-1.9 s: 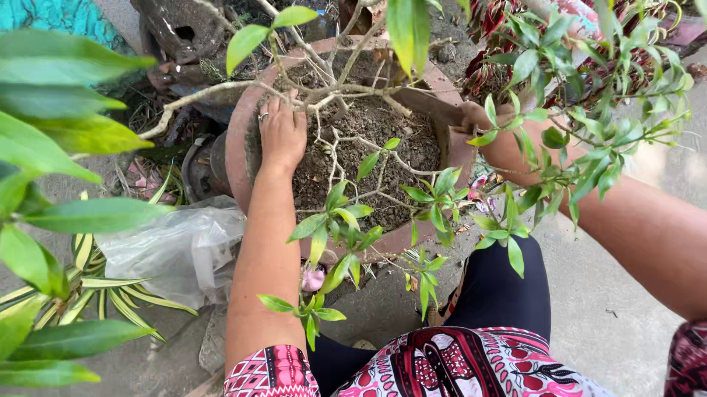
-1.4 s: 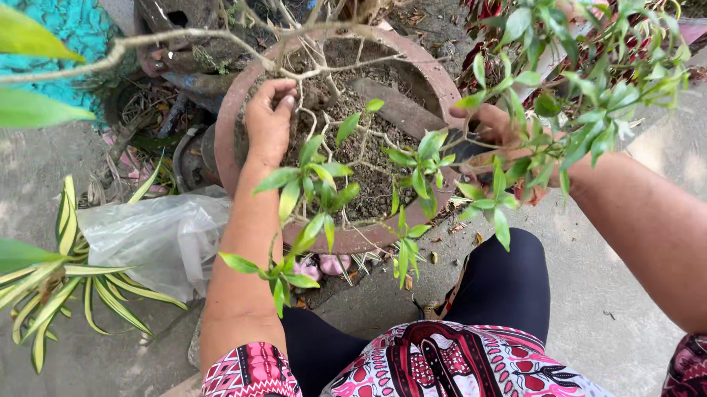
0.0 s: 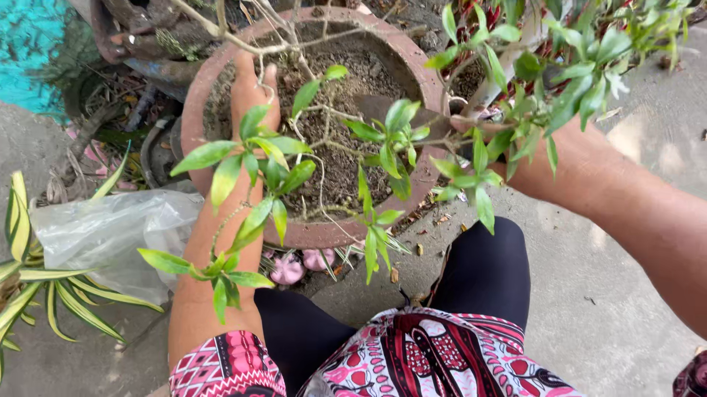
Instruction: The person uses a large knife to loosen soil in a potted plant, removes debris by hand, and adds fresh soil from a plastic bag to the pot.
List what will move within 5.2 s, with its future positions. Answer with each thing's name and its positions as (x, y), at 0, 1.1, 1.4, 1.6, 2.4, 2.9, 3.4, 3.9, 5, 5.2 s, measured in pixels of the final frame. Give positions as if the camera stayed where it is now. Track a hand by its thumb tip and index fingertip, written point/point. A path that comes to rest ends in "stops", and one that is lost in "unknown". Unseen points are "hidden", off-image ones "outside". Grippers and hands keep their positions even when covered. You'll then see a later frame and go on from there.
large knife with black wrapped handle: (447, 127) (461, 89) (467, 95) (462, 99) (454, 71) (494, 105) (469, 123) (516, 128) (511, 136) (501, 139)
left hand: (273, 68)/(252, 48) (298, 60)/(290, 56) (298, 61)/(291, 58) (291, 52)/(278, 40) (287, 124)/(265, 86) (294, 128)/(275, 93) (298, 101)/(274, 70) (313, 179)/(271, 127) (280, 165)/(275, 163) (279, 173)/(261, 140)
right hand: (477, 162)/(457, 124) (493, 129)/(482, 79) (504, 136)/(496, 88) (495, 138)/(472, 107) (511, 63)/(513, 47) (565, 84)/(547, 74) (476, 123)/(493, 101) (575, 109)/(570, 92) (546, 127)/(562, 97) (531, 127)/(514, 116)

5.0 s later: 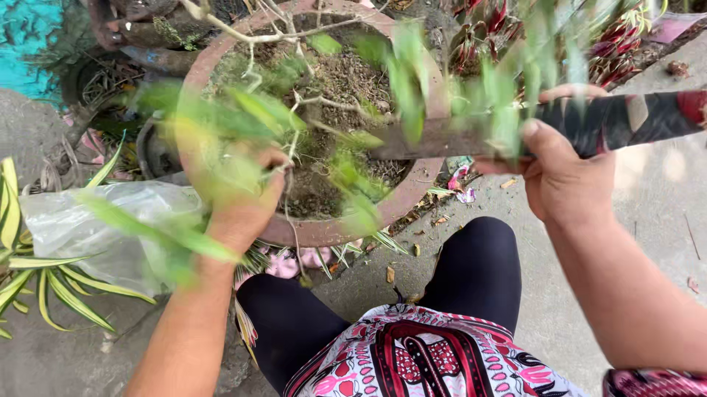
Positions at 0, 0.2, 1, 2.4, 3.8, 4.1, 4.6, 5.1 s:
large knife with black wrapped handle: (514, 132) (503, 136) (473, 125) (500, 82) (464, 62) (453, 89) (407, 62) (485, 117)
left hand: (280, 156)/(275, 154) (278, 164)/(261, 131) (276, 125)/(291, 100) (317, 59)/(317, 52) (296, 75)/(294, 57) (280, 61)/(273, 44) (289, 65)/(284, 34) (293, 74)/(293, 60)
right hand: (549, 123)/(566, 94) (533, 124)/(517, 113) (466, 138)/(486, 110) (493, 84)/(519, 65) (461, 77)/(486, 52) (448, 97)/(470, 73) (399, 85)/(422, 58) (479, 125)/(512, 101)

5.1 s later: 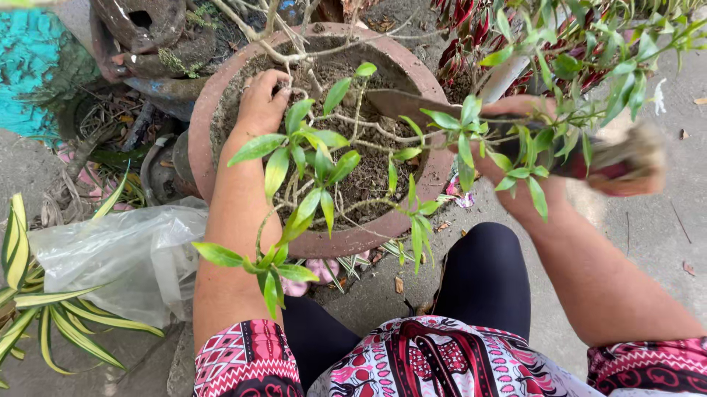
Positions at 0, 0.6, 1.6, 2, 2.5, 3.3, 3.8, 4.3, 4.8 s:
large knife with black wrapped handle: (475, 128) (554, 168) (426, 215) (441, 217) (470, 199) (540, 111) (469, 73) (465, 94) (410, 93)
left hand: (287, 94)/(286, 80) (269, 161)/(259, 136) (248, 142)/(250, 125) (253, 150)/(257, 132) (274, 151)/(268, 137) (271, 132)/(254, 110) (280, 100)/(265, 83) (283, 78)/(273, 67) (241, 94)/(239, 76)
right hand: (470, 135)/(499, 112) (551, 199)/(540, 175) (444, 236)/(444, 207) (462, 238)/(461, 208) (483, 229)/(489, 192) (551, 125)/(585, 86) (469, 80)/(495, 63) (467, 110)/(493, 85) (409, 103)/(426, 76)

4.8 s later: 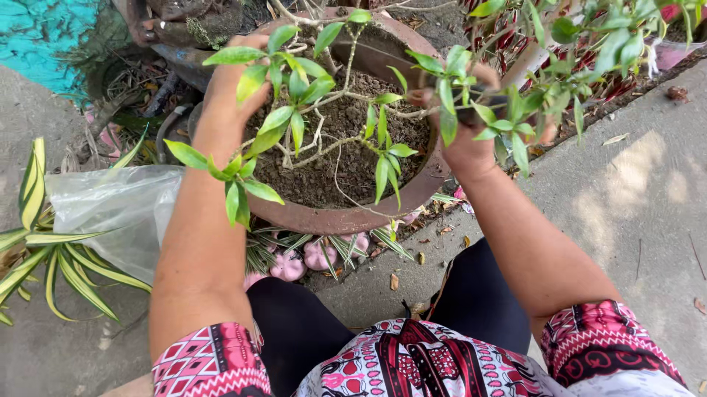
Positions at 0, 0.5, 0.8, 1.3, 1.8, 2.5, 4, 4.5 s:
large knife with black wrapped handle: (433, 84) (387, 128) (393, 134) (383, 119) stops
clear plastic bag of soil: (116, 215) (116, 215) (116, 215) (166, 236) (86, 187) (97, 92) (186, 136) (131, 125)
left hand: (268, 72)/(267, 54) (253, 110)/(256, 93) (188, 116)/(179, 79) (196, 204)/(187, 197) (46, 106)/(37, 95) (101, 83)/(80, 66) (173, 64)/(133, 64) outside
right hand: (431, 95)/(452, 69) (403, 133)/(386, 119) (420, 137)/(396, 118) (424, 145)/(389, 124) (415, 159)/(390, 130) (421, 140)/(383, 124) outside/(203, 8) (165, 123)/(152, 123)

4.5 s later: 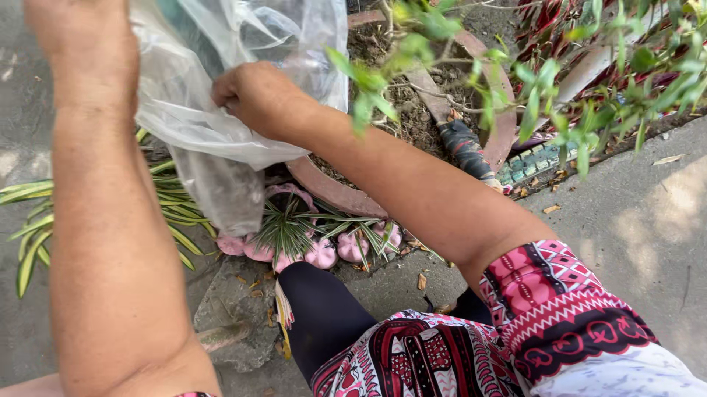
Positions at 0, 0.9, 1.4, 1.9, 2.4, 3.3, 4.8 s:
clear plastic bag of soil: (232, 105) (242, 125) (233, 161) (224, 161) (226, 258) stops
handful of dark soil: hidden hidden hidden (286, 76) (348, 65) (351, 114) hidden
left hand: outside outside (94, 11)/(101, 16) (152, 100)/(142, 106) (317, 95)/(306, 48) (350, 68)/(363, 70) (381, 73)/(376, 73)
right hand: (231, 111)/(220, 110) (229, 180)/(219, 166) (208, 187)/(203, 171) (271, 90)/(267, 71) (358, 80)/(344, 50) (363, 116)/(352, 97) (401, 98)/(395, 90)

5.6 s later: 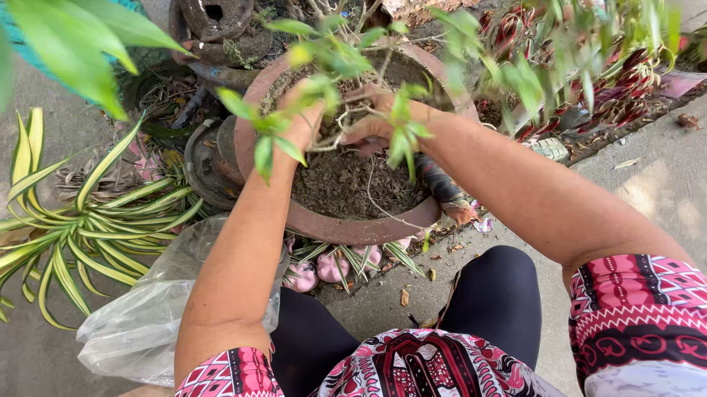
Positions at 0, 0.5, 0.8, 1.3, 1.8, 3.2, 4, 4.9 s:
large knife with black wrapped handle: (425, 165) (428, 158) (439, 138) (478, 87) (478, 122) (527, 111) (476, 138) (477, 120)
left hand: (329, 99)/(324, 98) (326, 113)/(333, 99) (311, 108)/(314, 100) (310, 108)/(299, 98) (314, 108)/(314, 99) (331, 125)/(335, 107) (341, 127)/(343, 111) (336, 116)/(337, 97)
right hand: (349, 137)/(347, 106) (404, 160)/(405, 126) (416, 145)/(425, 130) (481, 90)/(480, 87) (471, 118)/(464, 104) (516, 114)/(513, 105) (474, 144)/(473, 136) (477, 124)/(474, 113)

